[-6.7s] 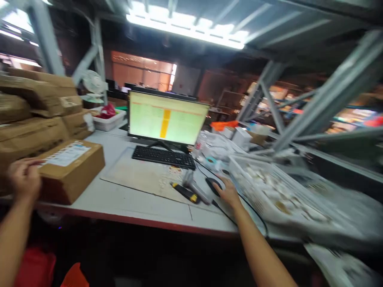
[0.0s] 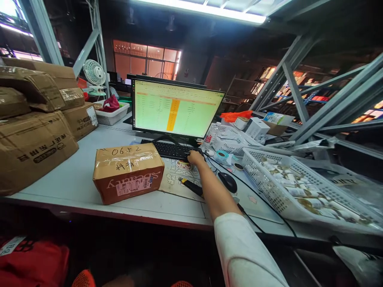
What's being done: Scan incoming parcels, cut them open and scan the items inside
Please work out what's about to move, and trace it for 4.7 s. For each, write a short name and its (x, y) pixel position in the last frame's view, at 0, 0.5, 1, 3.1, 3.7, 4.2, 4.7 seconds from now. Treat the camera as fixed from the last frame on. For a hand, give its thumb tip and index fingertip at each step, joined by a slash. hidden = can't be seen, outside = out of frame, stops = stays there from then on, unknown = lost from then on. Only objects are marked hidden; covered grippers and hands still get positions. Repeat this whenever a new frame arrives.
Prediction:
brown cardboard parcel with white lettering: (129, 171) (129, 171) (131, 168) (152, 175) (152, 177) (152, 183) (155, 177)
yellow and black utility knife: (192, 187) (189, 183) (172, 157) hidden (190, 161) (121, 158) (192, 178)
right hand: (190, 159)/(189, 156) (191, 191)/(188, 181) (168, 152)/(165, 153) unknown

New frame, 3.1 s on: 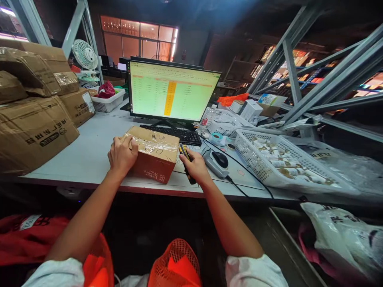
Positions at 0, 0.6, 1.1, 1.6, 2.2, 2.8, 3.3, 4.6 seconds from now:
yellow and black utility knife: hidden (186, 136) (125, 132) (188, 153) (177, 164) stops
left hand: (132, 143)/(131, 138) (144, 152)/(142, 147) (146, 152)/(141, 147) (145, 147)/(142, 148) (139, 142)/(139, 150) (140, 141)/(140, 149) (145, 141)/(142, 148) (135, 141)/(141, 149)

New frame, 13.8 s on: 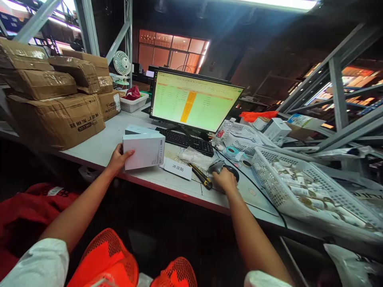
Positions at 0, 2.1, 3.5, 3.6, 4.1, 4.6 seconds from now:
grey barcode scanner: (218, 170) (223, 180) (227, 176) (225, 179) (219, 176) (228, 186)
light blue product box: (144, 151) hidden (155, 153) (159, 151) (162, 154) (131, 149)
light blue product box: (138, 131) hidden hidden hidden (159, 135) (123, 138)
right hand: (217, 173)/(222, 173) (224, 187)/(228, 181) (223, 183)/(227, 181) (221, 188)/(223, 185) (216, 184)/(220, 181) (233, 170)/(238, 166)

